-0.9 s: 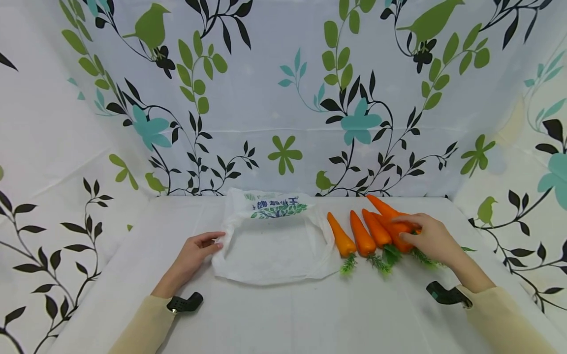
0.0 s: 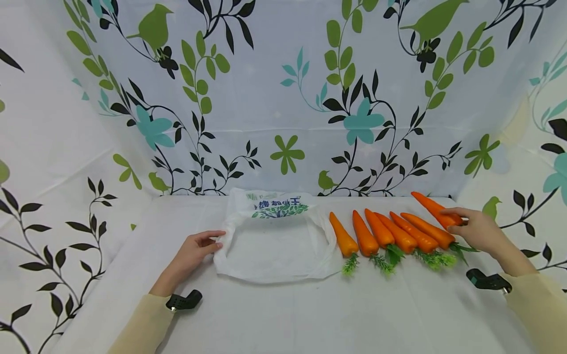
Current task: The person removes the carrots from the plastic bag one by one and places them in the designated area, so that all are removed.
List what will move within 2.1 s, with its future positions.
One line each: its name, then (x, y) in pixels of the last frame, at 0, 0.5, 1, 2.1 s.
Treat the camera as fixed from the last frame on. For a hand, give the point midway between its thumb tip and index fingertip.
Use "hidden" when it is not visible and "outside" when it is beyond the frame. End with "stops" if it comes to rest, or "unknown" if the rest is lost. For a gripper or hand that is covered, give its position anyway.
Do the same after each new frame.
orange carrot: (438, 211) (439, 221) (436, 226) (436, 226)
right hand: (437, 221) (444, 228) (441, 235) (445, 234)

